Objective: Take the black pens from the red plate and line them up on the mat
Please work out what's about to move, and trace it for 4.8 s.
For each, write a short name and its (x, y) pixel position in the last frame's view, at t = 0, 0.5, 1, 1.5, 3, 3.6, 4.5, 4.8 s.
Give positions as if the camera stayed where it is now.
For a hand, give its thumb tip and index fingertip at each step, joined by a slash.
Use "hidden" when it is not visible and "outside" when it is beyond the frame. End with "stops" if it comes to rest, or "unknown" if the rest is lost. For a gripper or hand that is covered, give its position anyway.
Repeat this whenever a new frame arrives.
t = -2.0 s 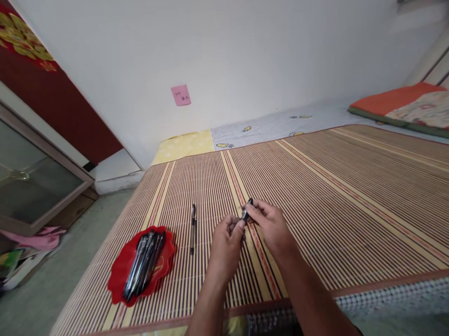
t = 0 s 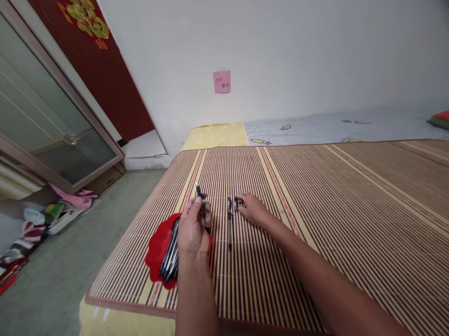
black pen barrel: (203, 208) (206, 207) (207, 208) (207, 206) (210, 207) (262, 215) (287, 223) (286, 225)
left hand: (205, 197)/(202, 197) (207, 197)/(204, 197) (208, 197)/(207, 197) (209, 196)/(207, 197) (212, 196)/(208, 198) (278, 216)/(266, 213) (298, 222)/(289, 225) (298, 223)/(282, 223)
right hand: (239, 208)/(234, 200) (237, 209)/(232, 199) (239, 210)/(232, 199) (237, 210)/(231, 199) (239, 207)/(232, 198) (285, 211)/(278, 205) (302, 208)/(296, 210) (299, 209)/(295, 213)

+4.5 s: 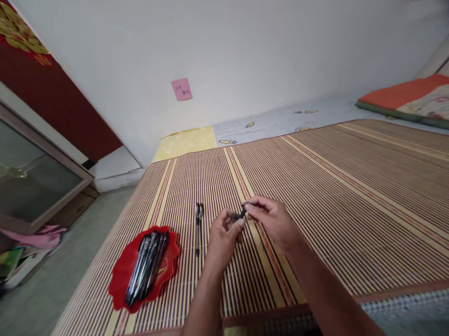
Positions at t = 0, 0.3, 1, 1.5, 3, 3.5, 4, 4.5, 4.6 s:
black pen barrel: (236, 221) (237, 223) (238, 231) (239, 232) (235, 235) (235, 233) (237, 231) (241, 239) (238, 241)
thin pen refill: hidden hidden hidden hidden (256, 211) (256, 209) (254, 219) (244, 231) (242, 232)
left hand: (245, 218)/(240, 222) (246, 219)/(237, 221) (242, 217)/(246, 229) (243, 219)/(241, 224) (246, 224)/(246, 232) (249, 224)/(241, 225) (237, 215)/(244, 214) (242, 223)/(249, 224) (240, 226)/(245, 231)
right hand: (245, 205)/(243, 208) (244, 206)/(243, 210) (243, 212)/(239, 209) (246, 211)/(244, 207) (269, 197)/(266, 192) (263, 196)/(262, 195) (252, 198)/(253, 199) (240, 210)/(240, 210) (236, 212)/(238, 212)

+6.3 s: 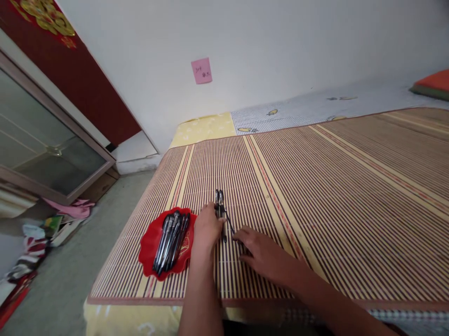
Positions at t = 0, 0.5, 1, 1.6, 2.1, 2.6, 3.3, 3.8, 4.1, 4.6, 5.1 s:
left hand: (222, 219)/(218, 209) (222, 219)/(219, 206) (222, 220)/(221, 209) (222, 219)/(221, 208) (210, 209)/(210, 205) (209, 208)/(209, 205) (209, 207)/(209, 205) (210, 207)/(210, 206) (211, 206)/(211, 206) (212, 206)/(211, 206) (215, 214)/(215, 212)
right hand: (243, 252)/(231, 242) (236, 245)/(230, 244) (233, 242)/(227, 242) (233, 243)/(225, 241) (235, 236)/(227, 236) (232, 249)/(226, 252) (234, 249)/(228, 252) (236, 251)/(232, 255) stops

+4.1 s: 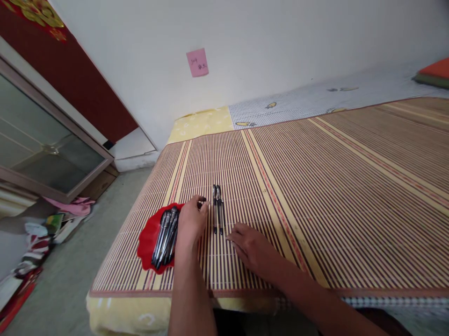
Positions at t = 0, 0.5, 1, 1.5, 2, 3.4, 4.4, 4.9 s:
left hand: (207, 201)/(207, 201) (208, 201)/(208, 201) (212, 209)/(212, 207) (213, 216)/(214, 212) (208, 209)/(209, 206) (205, 206)/(206, 209) (163, 217)/(160, 220) (161, 219)/(159, 221)
right hand: (234, 244)/(230, 250) (233, 244)/(228, 248) (232, 242)/(229, 247) (232, 242)/(228, 246) (238, 234)/(231, 236) (225, 286)/(231, 285) (225, 280)/(232, 282) (226, 280)/(233, 282)

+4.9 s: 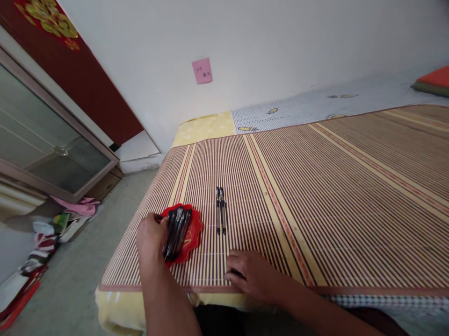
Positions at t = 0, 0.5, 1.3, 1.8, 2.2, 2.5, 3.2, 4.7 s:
black pen barrel: (164, 240) (160, 232) (251, 206) (258, 206) (182, 193) (186, 197) (193, 197) (232, 195)
black pen cap: (168, 217) (163, 208) (262, 192) (271, 193) (304, 180) (239, 188) (231, 192) (227, 190)
left hand: (167, 218)/(165, 221) (164, 213)/(163, 215) (264, 203)/(257, 201) (266, 207)/(262, 214) (189, 191)/(190, 194) (189, 191)/(190, 193) (194, 192)/(194, 195) (240, 197)/(232, 197)
right hand: (229, 277)/(235, 279) (228, 277)/(235, 280) (262, 194)/(258, 194) (273, 188)/(272, 193) (304, 179)/(304, 179) (240, 189)/(237, 184) (234, 195)/(228, 186) (256, 186)/(251, 185)

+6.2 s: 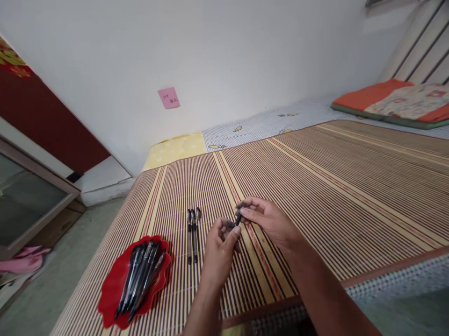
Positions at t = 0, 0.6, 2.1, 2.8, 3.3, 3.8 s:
black pen barrel: (235, 228) (236, 231) (218, 228) (222, 227) (218, 231) (196, 243)
thin pen refill: hidden hidden (239, 213) (231, 232) (227, 238) (222, 243)
left hand: (241, 225)/(235, 232) (238, 224)/(240, 237) (233, 227)/(229, 229) (222, 220)/(229, 219) (218, 227)/(225, 227) (195, 230)/(192, 230)
right hand: (239, 211)/(238, 210) (240, 208)/(237, 205) (244, 199)/(241, 199) (228, 210)/(229, 213) (223, 216)/(226, 220) (213, 228)/(217, 231)

